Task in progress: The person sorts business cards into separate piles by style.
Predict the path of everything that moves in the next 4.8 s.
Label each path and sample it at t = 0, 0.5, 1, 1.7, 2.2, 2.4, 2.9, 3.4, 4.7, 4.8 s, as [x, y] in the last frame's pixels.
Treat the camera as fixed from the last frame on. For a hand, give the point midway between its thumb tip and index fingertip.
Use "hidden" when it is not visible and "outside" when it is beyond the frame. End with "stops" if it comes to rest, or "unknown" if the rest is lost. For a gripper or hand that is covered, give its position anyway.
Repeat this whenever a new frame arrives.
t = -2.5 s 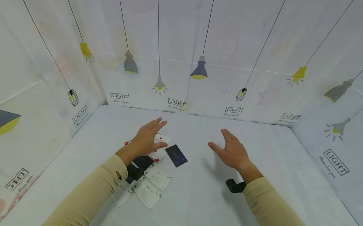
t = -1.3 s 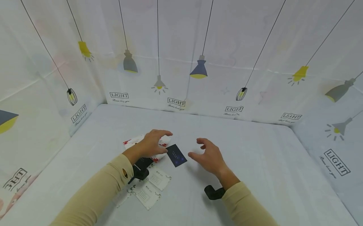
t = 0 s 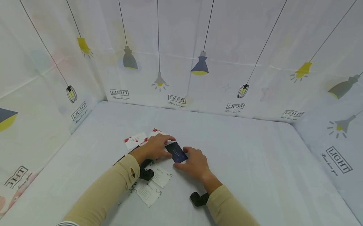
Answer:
dark navy business card: [176, 153] [176, 152] [176, 153] [178, 153] [179, 154] [179, 154] [181, 153] [187, 147] [195, 136] [196, 136]
left hand: [179, 147] [179, 148] [179, 149] [179, 149] [179, 150] [179, 150] [179, 150] [184, 145] [192, 135] [192, 135]
right hand: [184, 155] [184, 154] [184, 154] [188, 154] [188, 154] [188, 153] [191, 151] [198, 146] [208, 136] [208, 136]

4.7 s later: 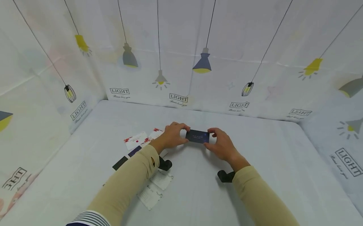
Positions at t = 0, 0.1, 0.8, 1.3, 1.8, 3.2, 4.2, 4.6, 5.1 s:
left hand: [194, 135] [194, 135] [197, 133] [197, 133] [196, 134] [196, 132] [173, 140] [161, 146] [148, 151]
right hand: [210, 136] [211, 136] [213, 135] [212, 135] [211, 136] [210, 135] [196, 141] [188, 145] [174, 152]

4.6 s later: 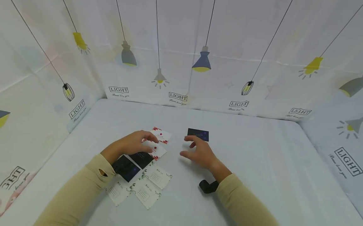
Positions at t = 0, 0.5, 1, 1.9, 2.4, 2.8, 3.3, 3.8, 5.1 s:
dark navy business card: [142, 159] [142, 159] [141, 158] [147, 156] [149, 157] [150, 156] [156, 152] [168, 151] [196, 141]
left hand: [160, 145] [148, 150] [144, 151] [149, 152] [150, 152] [151, 153] [157, 149] [169, 148] [190, 137]
right hand: [187, 144] [173, 151] [160, 157] [159, 156] [161, 155] [162, 153] [170, 150] [181, 150] [208, 140]

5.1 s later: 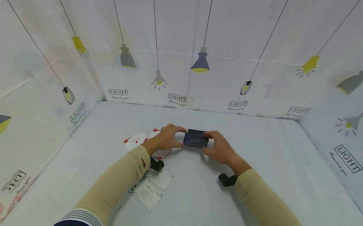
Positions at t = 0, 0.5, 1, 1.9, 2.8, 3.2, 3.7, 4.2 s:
dark navy business card: [196, 141] [199, 136] stops
left hand: [190, 138] [194, 134] [193, 133] [193, 132] [192, 132] [192, 132] [191, 131] [180, 132]
right hand: [208, 140] [212, 136] [213, 134] [211, 133] [211, 133] [211, 133] [207, 133] [203, 134]

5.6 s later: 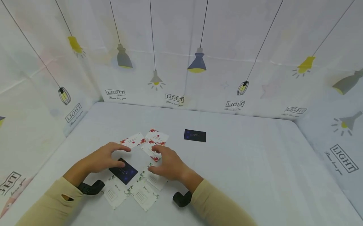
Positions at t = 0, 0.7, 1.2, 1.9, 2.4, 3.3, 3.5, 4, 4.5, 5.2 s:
dark navy business card: [124, 171] [125, 171] [123, 171] [126, 170] [126, 170] [126, 171] [127, 171] [128, 167] [134, 163] [149, 156]
left hand: [134, 156] [132, 164] [131, 165] [133, 165] [132, 166] [132, 168] [133, 167] [133, 164] [138, 160] [151, 152]
right hand: [155, 157] [143, 166] [144, 167] [142, 168] [142, 168] [143, 167] [142, 166] [145, 164] [151, 159] [168, 153]

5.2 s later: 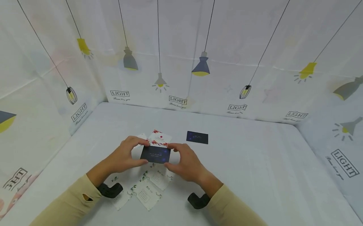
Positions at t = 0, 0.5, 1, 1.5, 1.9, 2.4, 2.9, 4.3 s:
dark navy business card: [155, 154] [170, 145] [182, 137] [190, 135] [196, 134] [198, 134] [198, 134] [197, 137]
left hand: [154, 152] [166, 143] [178, 134] [185, 133] [191, 131] [193, 131] [194, 132] [193, 134]
right hand: [171, 153] [185, 144] [196, 138] [205, 136] [209, 135] stops

